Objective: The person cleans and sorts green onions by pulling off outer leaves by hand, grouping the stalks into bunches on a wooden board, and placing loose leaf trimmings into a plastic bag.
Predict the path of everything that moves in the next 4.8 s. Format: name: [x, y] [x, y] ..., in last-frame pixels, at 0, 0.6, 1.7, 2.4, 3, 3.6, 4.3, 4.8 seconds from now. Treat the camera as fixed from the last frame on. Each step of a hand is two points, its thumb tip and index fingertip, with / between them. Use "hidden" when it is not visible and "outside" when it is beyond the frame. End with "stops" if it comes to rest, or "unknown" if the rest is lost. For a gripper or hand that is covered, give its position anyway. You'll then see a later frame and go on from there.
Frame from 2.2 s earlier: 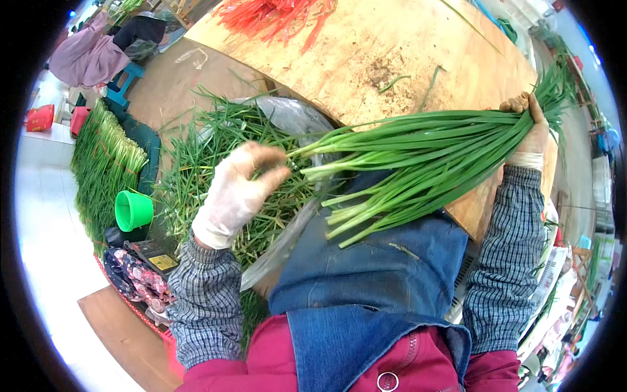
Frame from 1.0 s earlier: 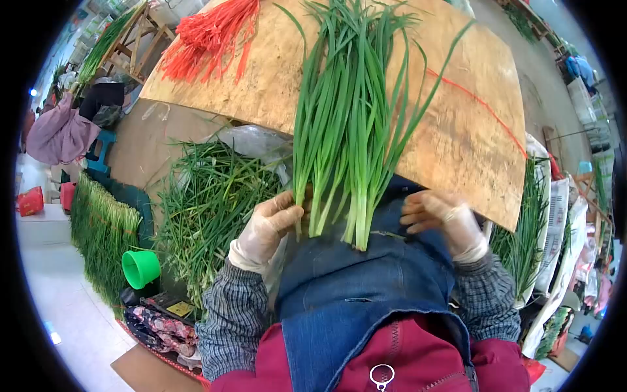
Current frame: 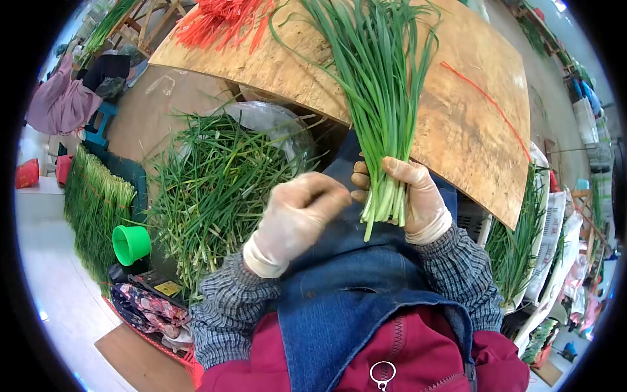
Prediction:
bunch of cleaned green onions: [382, 103] [375, 112] [380, 87] [418, 12] [329, 99] [324, 113] [546, 51] [553, 80]
left hand: [339, 196]/[342, 200] [362, 201]/[360, 185] [400, 207]/[399, 194] [342, 153]/[339, 109] [357, 139]/[339, 114] [332, 169]/[333, 151] [539, 92]/[530, 41] [574, 83]/[554, 71]
right hand: [390, 158]/[368, 152] [372, 171]/[355, 166] [411, 189]/[409, 174] [443, 104]/[392, 79] [297, 231]/[291, 219] [358, 149]/[344, 154] [556, 21]/[548, 11] [560, 37]/[550, 36]

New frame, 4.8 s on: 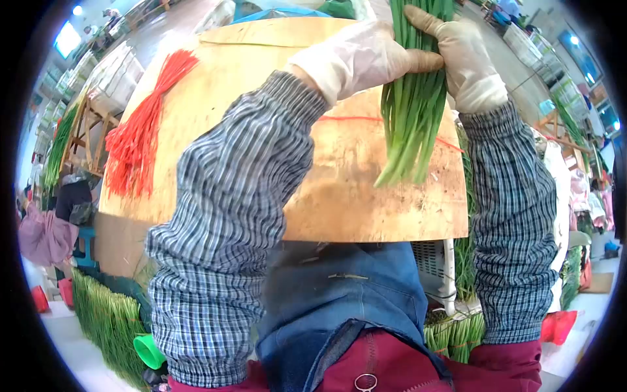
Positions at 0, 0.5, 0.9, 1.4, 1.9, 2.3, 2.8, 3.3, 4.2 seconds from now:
bunch of cleaned green onions: [416, 83] [408, 107] [396, 112] [408, 111] [408, 111] [406, 119] [404, 111] [403, 109] [402, 106]
left hand: [448, 67]/[422, 63] [419, 103]/[403, 108] [371, 105]/[362, 98] [406, 239]/[412, 236] [420, 182]/[424, 174] [406, 162]/[407, 157] [425, 150]/[414, 148] [430, 140]/[418, 146] [426, 131]/[426, 141]
right hand: [409, 10]/[399, 18] [400, 74]/[399, 79] [397, 82]/[413, 92] [562, 175]/[555, 171] [499, 198]/[495, 190] [432, 156]/[440, 135] [437, 158]/[436, 141] [436, 157]/[435, 141] [438, 150]/[439, 137]

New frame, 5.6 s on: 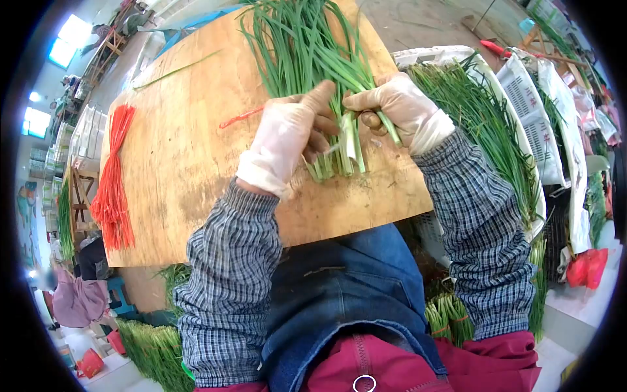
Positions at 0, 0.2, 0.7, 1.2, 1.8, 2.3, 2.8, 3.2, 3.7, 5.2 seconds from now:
bunch of cleaned green onions: [313, 73] [307, 83] [312, 87] [315, 56] stops
bunch of untrimmed green onions: hidden hidden hidden hidden [497, 158] [496, 157] [497, 153] [499, 150] [498, 152] [480, 158]
left hand: [333, 90]/[332, 113] [312, 147]/[312, 155] [191, 345]/[187, 346] [365, 220]/[373, 220] [404, 216]/[410, 219] [402, 209]/[408, 213] [402, 205]/[407, 207] [398, 200]/[404, 204] [396, 197]/[402, 201] [451, 171]/[450, 188]
right hand: [348, 100]/[350, 102] [341, 98]/[342, 105] [348, 118]/[362, 112] [531, 164]/[528, 162] [521, 208]/[532, 198] [519, 204]/[534, 198] [514, 202]/[521, 200] [510, 206]/[521, 193] [495, 201]/[510, 186] [475, 208]/[459, 198]

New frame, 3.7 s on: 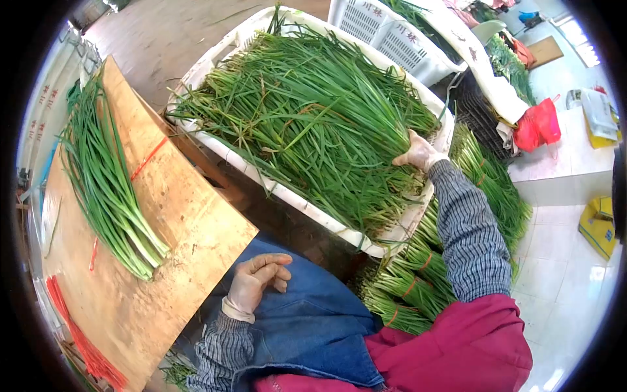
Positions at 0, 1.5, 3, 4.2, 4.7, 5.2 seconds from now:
bunch of untrimmed green onions: [367, 106] [340, 151] hidden outside hidden hidden
left hand: [274, 266]/[285, 261] [313, 195]/[328, 203] unknown
right hand: [395, 163]/[404, 130] [371, 214]/[345, 211] unknown

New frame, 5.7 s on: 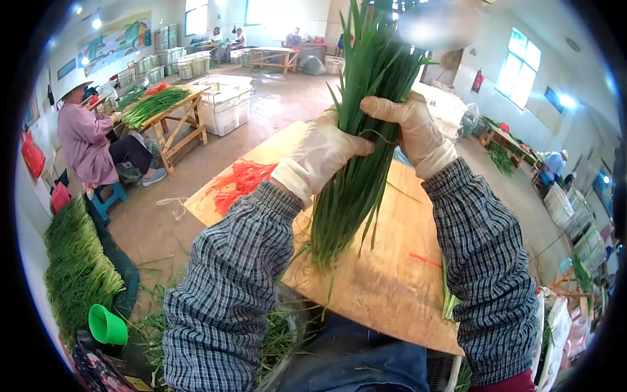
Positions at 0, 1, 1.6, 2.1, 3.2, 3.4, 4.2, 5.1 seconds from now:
bunch of untrimmed green onions: [364, 147] [363, 183] [382, 191] [369, 200] [378, 206] [394, 197] [409, 195] [358, 264]
handful of loose onion leaves: hidden [270, 263] [270, 263] [270, 263] [270, 263] [270, 263] [305, 253] [237, 343]
left hand: [372, 148]/[371, 125] [223, 298]/[223, 286] [217, 331]/[218, 316] [236, 332]/[231, 314] [229, 350]/[225, 332] [246, 306]/[239, 287] [365, 272]/[361, 225] [207, 361]/[211, 356]
right hand: [365, 101]/[358, 87] [389, 88]/[390, 84] [400, 82]/[396, 80] [397, 105]/[395, 103] [397, 114]/[390, 122] [430, 106]/[425, 114] [436, 105]/[438, 120] [415, 176]/[409, 183]

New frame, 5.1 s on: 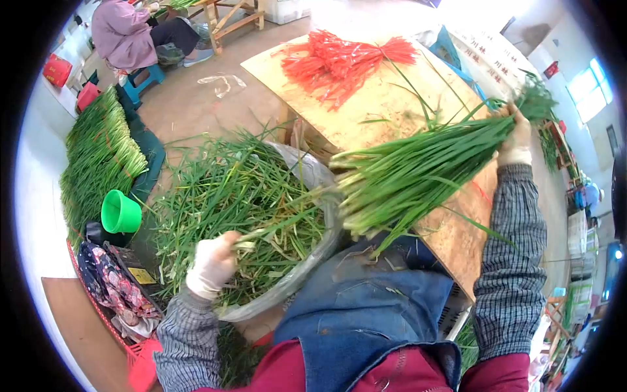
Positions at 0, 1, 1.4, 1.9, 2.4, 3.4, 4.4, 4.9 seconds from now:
bunch of untrimmed green onions: [431, 167] [472, 179] [384, 146] [386, 137] [386, 133] [376, 145] [377, 149] [380, 151]
left hand: [233, 246]/[241, 239] [410, 161]/[420, 153] [230, 204]/[234, 184] [395, 217]/[388, 174] [349, 193]/[373, 163] [346, 204]/[344, 189] [265, 215]/[275, 212] [425, 257]/[409, 227]
right hand: [510, 101]/[504, 105] [543, 131]/[538, 146] [458, 66]/[452, 68] [459, 110]/[457, 94] [451, 115]/[458, 104] [450, 109]/[457, 111] [459, 133]/[461, 124] [460, 141]/[463, 129]

